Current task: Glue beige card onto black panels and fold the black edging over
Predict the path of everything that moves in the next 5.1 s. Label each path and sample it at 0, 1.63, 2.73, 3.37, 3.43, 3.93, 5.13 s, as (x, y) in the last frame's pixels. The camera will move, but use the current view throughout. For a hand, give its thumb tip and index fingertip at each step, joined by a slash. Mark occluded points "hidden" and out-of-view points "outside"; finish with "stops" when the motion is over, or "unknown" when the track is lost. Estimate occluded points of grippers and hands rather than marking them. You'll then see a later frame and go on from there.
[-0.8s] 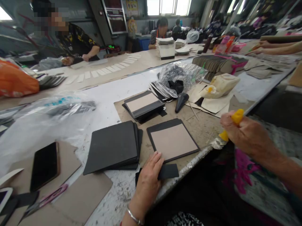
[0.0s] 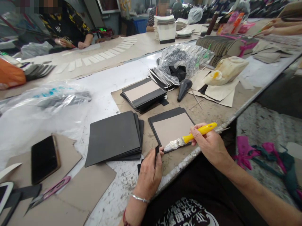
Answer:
yellow-handled glue brush: (190, 137) (214, 130) (218, 128) (210, 140) (210, 141) (231, 148) (207, 130)
black panel with beige card: (172, 129) (180, 123) (180, 135) (179, 140) (179, 140) (188, 145) (179, 139)
black edging strip: (156, 155) hidden (149, 150) (147, 156) (148, 156) (151, 162) (151, 153)
right hand: (191, 127)/(193, 131) (204, 131)/(201, 134) (201, 128)/(193, 131) (196, 139)/(204, 144) (196, 140)/(205, 145) (210, 140)/(199, 142) (198, 128)/(200, 134)

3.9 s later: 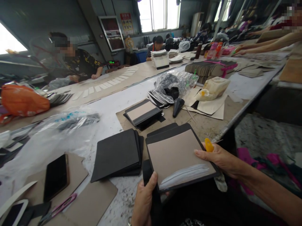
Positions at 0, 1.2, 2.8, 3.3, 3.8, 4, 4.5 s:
yellow-handled glue brush: (213, 158) (198, 142) (189, 135) (191, 135) (201, 141) (207, 147) (220, 162)
black panel with beige card: (179, 157) (174, 152) (177, 156) (177, 153) (179, 155) (178, 155) (178, 159)
black edging strip: (149, 176) (151, 167) (151, 164) (145, 143) (149, 142) stops
left hand: (159, 171)/(162, 173) (161, 161)/(161, 163) (162, 159)/(161, 164) (153, 141)/(155, 147) (157, 142)/(157, 145) stops
right hand: (195, 151)/(189, 154) (190, 141)/(194, 147) (184, 137)/(186, 138) (186, 138)/(184, 137) (192, 143)/(191, 144) (197, 148)/(196, 149) (212, 162)/(205, 164)

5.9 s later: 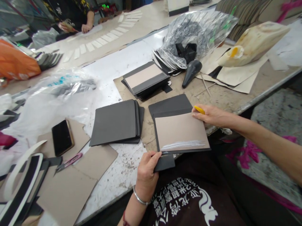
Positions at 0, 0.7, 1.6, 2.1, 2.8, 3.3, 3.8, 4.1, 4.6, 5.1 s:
yellow-handled glue brush: (203, 112) (199, 111) (197, 117) (197, 117) (196, 118) (193, 118) (220, 129) (223, 150) (227, 155) (223, 152)
right hand: (193, 114)/(194, 116) (192, 115)/(192, 115) (193, 120)/(190, 115) (193, 120)/(190, 116) (193, 120)/(190, 117) (192, 122)/(189, 116) (214, 127)/(215, 133) (203, 142)/(209, 152) (204, 143)/(211, 153) (202, 141)/(206, 150)

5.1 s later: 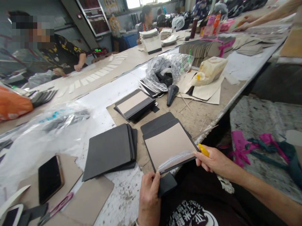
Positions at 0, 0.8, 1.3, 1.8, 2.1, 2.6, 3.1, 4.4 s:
yellow-handled glue brush: (210, 160) (210, 160) (210, 160) (210, 161) (210, 158) (207, 157) (206, 156) (194, 141)
black panel with beige card: (170, 146) (169, 144) (169, 142) (167, 139) (166, 139) (165, 139) (166, 140) (167, 144)
black edging strip: (167, 184) (141, 175) (150, 181) (147, 178) (146, 177) (147, 176) (145, 168) (145, 165)
left hand: (151, 186)/(160, 171) (141, 166)/(146, 164) (146, 159)/(151, 156) (146, 156)/(148, 150) (146, 155)/(146, 150) (148, 155)/(145, 148) (152, 156)/(141, 148) (153, 157)/(151, 158)

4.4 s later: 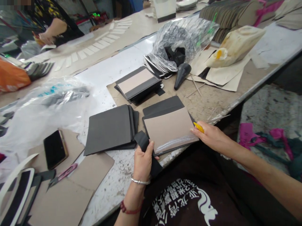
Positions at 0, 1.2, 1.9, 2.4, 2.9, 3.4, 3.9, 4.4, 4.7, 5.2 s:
yellow-handled glue brush: (201, 129) (197, 129) (192, 129) (194, 129) (194, 128) (192, 128) (215, 131) (225, 151) (222, 148) (219, 148)
right hand: (192, 129)/(199, 133) (191, 129)/(195, 133) (190, 131)/(193, 133) (190, 130)/(193, 132) (190, 130)/(193, 131) (189, 129)/(192, 131) (203, 124)/(202, 131) (207, 127)/(203, 144) (199, 132)/(204, 139) (200, 132)/(202, 133)

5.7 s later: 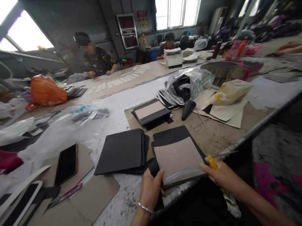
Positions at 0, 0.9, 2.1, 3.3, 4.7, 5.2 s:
yellow-handled glue brush: (218, 176) (214, 169) (206, 161) (197, 151) (224, 151) (204, 162)
black edging strip: (154, 171) (169, 158) (171, 165) (172, 168) (158, 166) (165, 177)
left hand: (165, 168)/(163, 168) (169, 164)/(173, 160) (170, 165)/(173, 159) (168, 166)/(174, 159) (154, 169)/(159, 162) (159, 178)/(165, 171)
right hand: (198, 165)/(201, 165) (200, 164)/(202, 170) (200, 160)/(197, 156) (193, 150)/(197, 151) (214, 139)/(219, 148) (197, 154)/(201, 158)

